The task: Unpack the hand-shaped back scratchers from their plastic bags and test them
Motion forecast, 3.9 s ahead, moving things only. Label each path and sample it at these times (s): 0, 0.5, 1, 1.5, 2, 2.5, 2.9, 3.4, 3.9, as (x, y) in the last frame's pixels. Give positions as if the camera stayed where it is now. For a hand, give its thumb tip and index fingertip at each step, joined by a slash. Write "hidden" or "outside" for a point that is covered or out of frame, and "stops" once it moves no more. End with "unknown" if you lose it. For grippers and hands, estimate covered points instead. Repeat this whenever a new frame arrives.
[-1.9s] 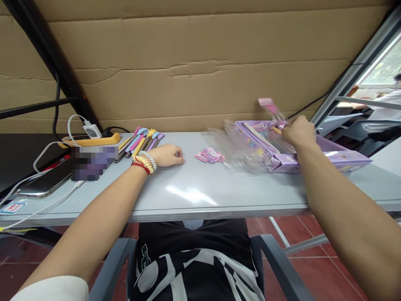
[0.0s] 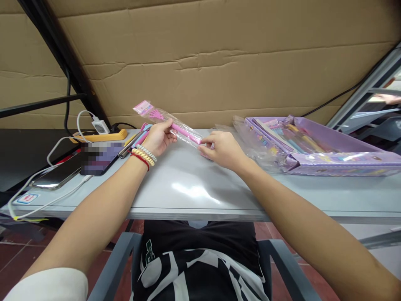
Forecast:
pink hand-shaped telescopic back scratcher: (175, 128) (178, 126) (178, 129) (176, 133) (180, 131) (268, 45) (252, 76) (236, 113) (239, 118)
pink handle grip: (190, 136) (191, 134) (192, 137) (191, 142) (196, 135) (277, 78) (246, 100) (215, 135) (213, 133)
clear plastic bag with pink label: (172, 126) (173, 125) (174, 132) (167, 133) (166, 135) (165, 136) (184, 161) stops
left hand: (173, 119)/(173, 127) (176, 115)/(175, 127) (158, 106)/(167, 122) (151, 113)/(152, 117) unknown
right hand: (200, 147)/(198, 147) (200, 141)/(203, 150) (204, 146)/(208, 149) (201, 152)/(207, 154) (208, 138)/(216, 145) (284, 82)/(274, 104) (235, 100)/(236, 111) (198, 142)/(204, 149) (205, 124)/(212, 137)

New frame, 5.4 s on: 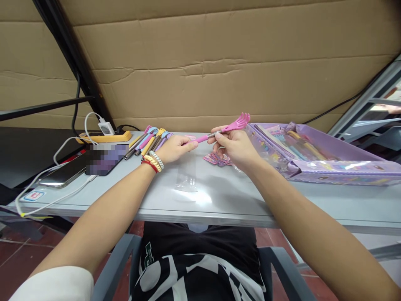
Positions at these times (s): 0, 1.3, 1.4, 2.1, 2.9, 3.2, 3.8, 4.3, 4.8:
pink hand-shaped telescopic back scratcher: (217, 133) (220, 132) (221, 132) (248, 118) (258, 133) (236, 100) (246, 116) stops
pink handle grip: (198, 140) (196, 139) (197, 140) (198, 143) (200, 146) (196, 138) (199, 147) (200, 150) (200, 150)
right hand: (214, 134)/(212, 133) (212, 133)/(217, 133) (211, 134)/(216, 136) (245, 106)/(251, 116) (213, 125)/(212, 142) (201, 107)/(213, 128) (206, 117)/(222, 136) stops

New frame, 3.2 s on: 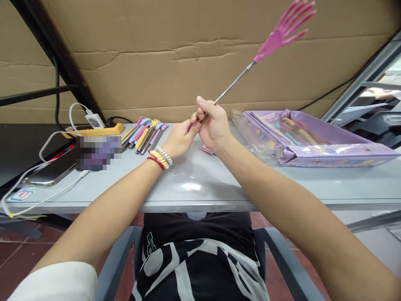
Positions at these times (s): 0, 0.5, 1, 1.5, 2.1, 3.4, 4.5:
pink hand-shaped telescopic back scratcher: (233, 84) (244, 101) (245, 99) (244, 100) (244, 100) (249, 101) (257, 102)
pink handle grip: (192, 127) (196, 136) (196, 140) (196, 140) (196, 141) (199, 140) (201, 135)
left hand: (203, 122)/(198, 133) (211, 136)/(207, 136) (215, 144)/(207, 141) (217, 144)/(208, 143) (219, 144)/(208, 148) (215, 141)/(208, 146) (213, 136)/(204, 137)
right hand: (197, 92)/(209, 116) (202, 104)/(219, 124) (204, 104)/(221, 124) (202, 104)/(220, 124) (201, 107)/(219, 125) (207, 106)/(224, 123) (219, 107)/(232, 122)

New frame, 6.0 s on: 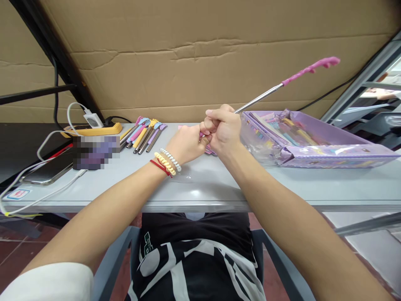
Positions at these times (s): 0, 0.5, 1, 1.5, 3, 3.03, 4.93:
pink hand-shaped telescopic back scratcher: (256, 100) (265, 96) (275, 92) (255, 83) (273, 92) (275, 90) (284, 72)
pink handle grip: (199, 136) (198, 131) (196, 129) (196, 130) (200, 133) (200, 133) (125, 113)
left hand: (206, 137)/(205, 139) (211, 133)/(205, 139) (217, 131)/(197, 143) (211, 138)/(201, 134) (220, 139)/(200, 137) (221, 139)/(200, 139) (131, 117)/(128, 113)
right hand: (206, 111)/(228, 119) (212, 97)/(235, 115) (221, 94)/(242, 112) (213, 98)/(227, 114) (224, 96)/(239, 112) (226, 96)/(241, 112) (237, 90)/(252, 111)

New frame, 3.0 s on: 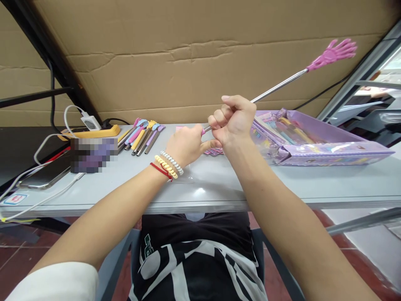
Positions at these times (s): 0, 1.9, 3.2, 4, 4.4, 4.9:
pink hand-shaped telescopic back scratcher: (271, 90) (277, 71) (242, 88) (216, 122) (207, 125) (151, 114)
pink handle grip: (197, 134) (123, 115) (129, 134) stops
left hand: (219, 139)/(198, 140) (129, 119)/(126, 115) (202, 136)/(192, 146) (188, 129)/(169, 139) (200, 134)/(191, 144) (157, 119)/(157, 123)
right hand: (222, 97)/(237, 113) (233, 91)/(248, 111) (218, 87)/(213, 117) (264, 89)/(243, 113) (228, 91)/(216, 122) (220, 91)/(208, 114)

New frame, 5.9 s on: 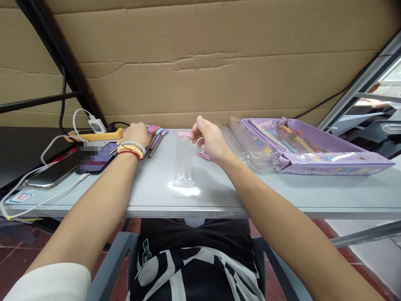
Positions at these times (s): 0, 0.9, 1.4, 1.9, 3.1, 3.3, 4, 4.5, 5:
pink hand-shaped telescopic back scratcher: (147, 132) (142, 139) stops
clear plastic bag with pink label: (184, 160) (185, 160) (185, 169) (186, 168) (178, 202) (178, 204) (166, 203) (164, 201) (167, 200)
left hand: (152, 133)/(145, 134) (180, 150)/(181, 144) (184, 145)/(181, 147) (185, 137)/(184, 130) (187, 150)/(195, 139) (188, 149)/(196, 139) (190, 153)/(196, 139) (188, 155)/(194, 137) (189, 153)/(192, 135)
right hand: (198, 113)/(195, 135) (191, 152)/(191, 155) (193, 150)/(192, 152) (196, 123)/(198, 140) (196, 153)/(189, 143) (197, 152)/(188, 141) (200, 142)/(195, 131) (196, 148)/(195, 148) (198, 144)/(197, 149)

